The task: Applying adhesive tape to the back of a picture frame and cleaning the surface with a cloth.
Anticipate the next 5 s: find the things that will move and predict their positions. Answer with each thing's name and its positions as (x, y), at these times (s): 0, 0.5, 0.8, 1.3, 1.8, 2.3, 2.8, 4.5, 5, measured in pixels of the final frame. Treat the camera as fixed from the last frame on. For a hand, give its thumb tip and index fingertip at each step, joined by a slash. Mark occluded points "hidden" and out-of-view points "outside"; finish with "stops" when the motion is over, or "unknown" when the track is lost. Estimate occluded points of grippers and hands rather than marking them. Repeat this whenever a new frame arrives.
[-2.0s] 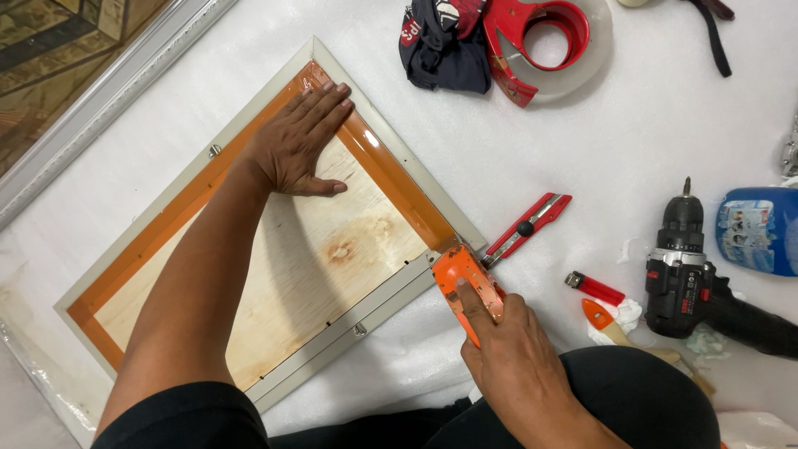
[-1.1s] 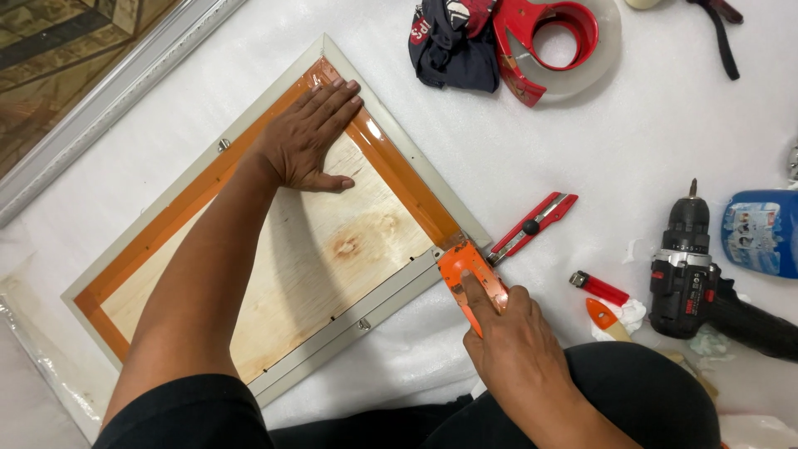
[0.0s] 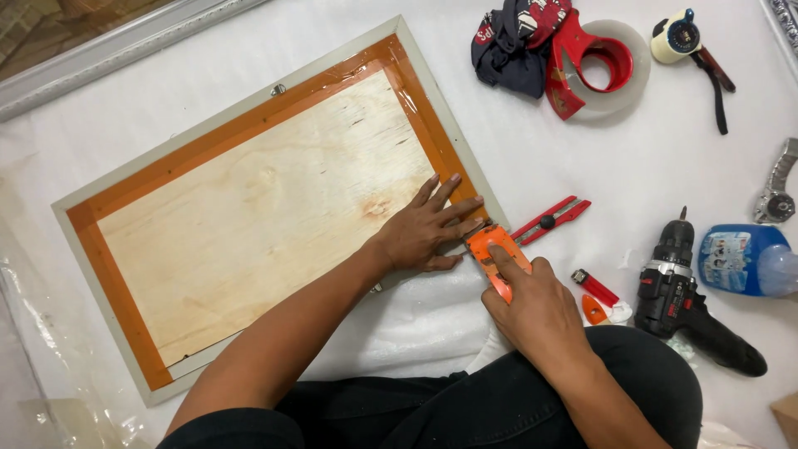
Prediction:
orange tape dispenser with brown tape: (497, 259) (500, 262) (501, 260) (503, 257) (495, 250) (500, 257) (490, 246) (622, 184) (622, 184)
dark navy cloth with red print: (515, 47) (515, 47) (515, 47) (515, 47) (515, 47) (515, 47) (515, 47) (515, 47) outside
left hand: (462, 256)/(484, 221) (461, 261)/(474, 193) (464, 257)/(490, 225) (461, 254)/(483, 197) (464, 249)/(491, 211) (460, 249)/(469, 215) (455, 245)/(473, 204) (489, 197)/(451, 143) (505, 69)/outside
right hand: (493, 291)/(493, 252) (490, 289)/(500, 252) (490, 288)/(501, 250) (497, 282)/(500, 249) (483, 260)/(490, 233) (470, 234)/(482, 223) (463, 211)/(486, 194) unknown

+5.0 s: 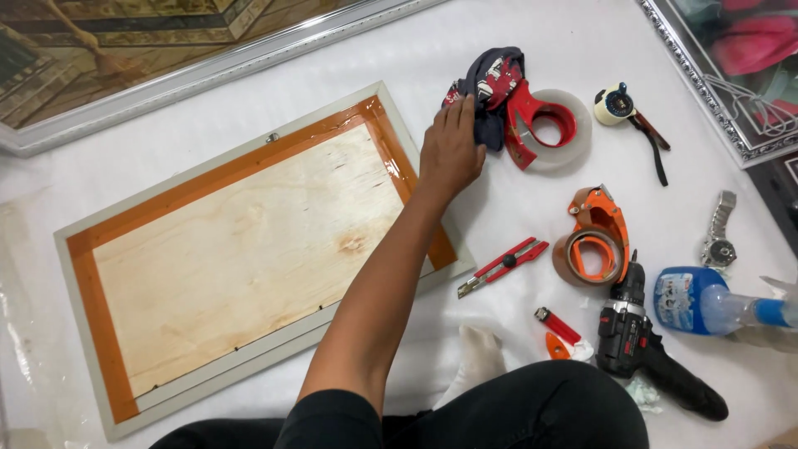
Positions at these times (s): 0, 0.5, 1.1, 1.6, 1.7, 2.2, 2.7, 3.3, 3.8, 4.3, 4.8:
dark navy cloth with red print: (489, 94) (448, 118) (432, 234) (416, 148) (413, 139) (482, 245) (482, 245) (482, 245) (482, 245) (417, 146) (430, 139)
left hand: (485, 149)/(471, 95) (441, 152)/(450, 150) (434, 309)/(404, 260) (460, 303)/(400, 255) (462, 304)/(394, 254) (459, 305)/(411, 251) (456, 303)/(406, 248) (460, 302)/(409, 247) (459, 298)/(412, 244) stops

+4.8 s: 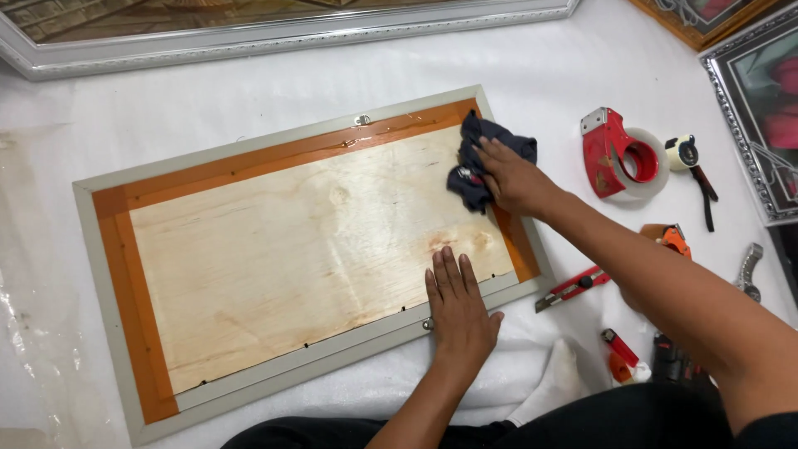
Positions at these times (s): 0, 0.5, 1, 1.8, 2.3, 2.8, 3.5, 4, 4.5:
dark navy cloth with red print: (490, 162) (519, 244) (465, 135) (498, 202) (469, 119) (512, 152) (525, 218) (554, 297) (557, 323)
grey picture frame with plywood back: (312, 259) (312, 259) (312, 259) (312, 259) (312, 259) (312, 259) (312, 259) (312, 259) (327, 253)
left hand: (498, 313)/(461, 256) (499, 316)/(461, 256) (497, 309)/(458, 254) (501, 312)/(464, 253) (502, 309)/(460, 254) (499, 314)/(462, 256) (494, 311)/(457, 252) (435, 275)/(387, 228) (110, 322)/(84, 359)
right hand: (486, 178)/(473, 151) (517, 244)/(501, 215) (467, 139)/(459, 114) (494, 203)/(485, 177) (470, 115)/(465, 90) (518, 126)/(501, 113) (513, 233)/(505, 221) (548, 287)/(540, 276) (499, 254)/(511, 243)

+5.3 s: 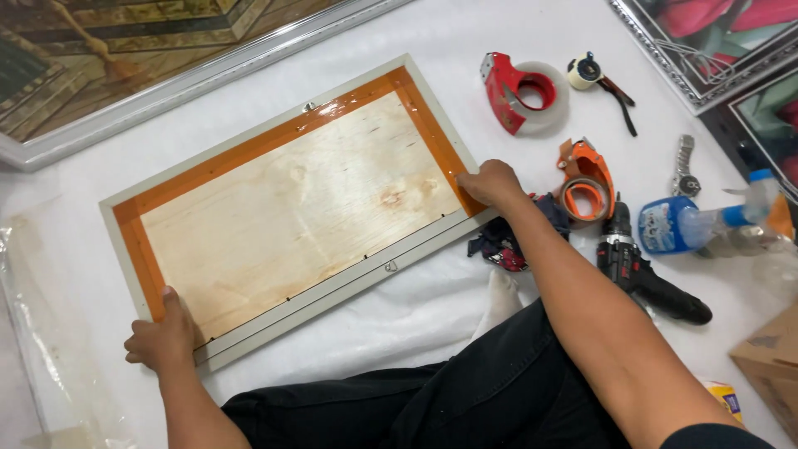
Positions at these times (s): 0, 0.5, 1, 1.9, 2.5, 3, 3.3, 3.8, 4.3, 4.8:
dark navy cloth with red print: (514, 234) (485, 240) (382, 218) (410, 132) (420, 129) (420, 129) (420, 129) (420, 129) (420, 129) (385, 88)
grey picture frame with plywood back: (299, 215) (278, 225) stops
left hand: (168, 289)/(149, 324) (291, 260)/(238, 245) (338, 214)/(313, 184) (408, 156)/(392, 127) (398, 124)/(366, 130) (388, 89)/(325, 80) (383, 84)/(329, 71) (367, 78)/(310, 81) (396, 114)/(363, 99) (378, 107)/(380, 90)
right hand: (462, 181)/(481, 185) (485, 206)/(491, 204) (405, 180)/(396, 189) (397, 166)/(393, 158) (412, 145)/(404, 141) (419, 140)/(408, 139) (420, 136)/(410, 134) (428, 138)/(416, 138) stops

